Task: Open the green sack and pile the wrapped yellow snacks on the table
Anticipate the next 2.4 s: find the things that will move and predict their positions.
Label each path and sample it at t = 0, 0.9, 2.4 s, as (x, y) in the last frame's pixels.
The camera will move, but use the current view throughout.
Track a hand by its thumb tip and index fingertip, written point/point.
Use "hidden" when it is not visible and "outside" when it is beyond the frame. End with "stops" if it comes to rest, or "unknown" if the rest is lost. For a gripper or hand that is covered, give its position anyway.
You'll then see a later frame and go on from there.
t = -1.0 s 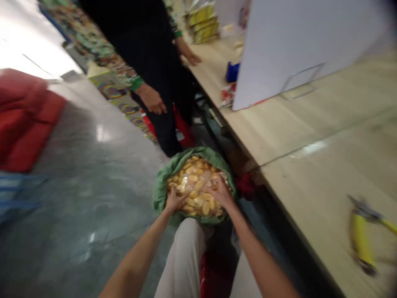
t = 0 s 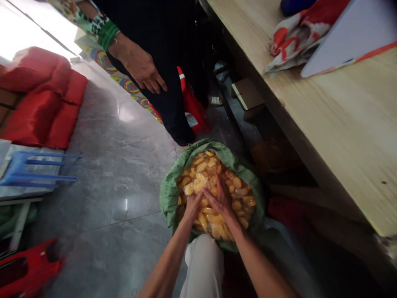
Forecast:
bunch of wrapped yellow snacks: (202, 180) (190, 194) hidden
right hand: (208, 188)/(216, 172) (211, 199)/(215, 174) unknown

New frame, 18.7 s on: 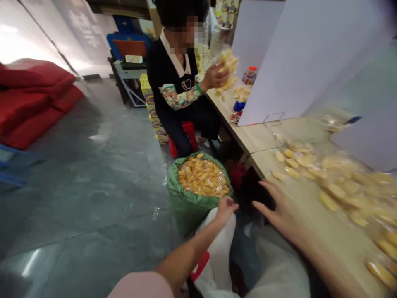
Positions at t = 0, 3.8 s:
left hand: (239, 207)/(235, 204) (383, 163)/(378, 139)
right hand: (258, 198)/(261, 181) outside

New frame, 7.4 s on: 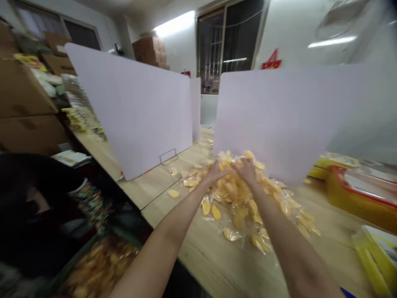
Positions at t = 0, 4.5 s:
left hand: (231, 168)/(225, 158) (206, 186)/(201, 169)
right hand: (233, 163)/(240, 162) (220, 160)/(219, 156)

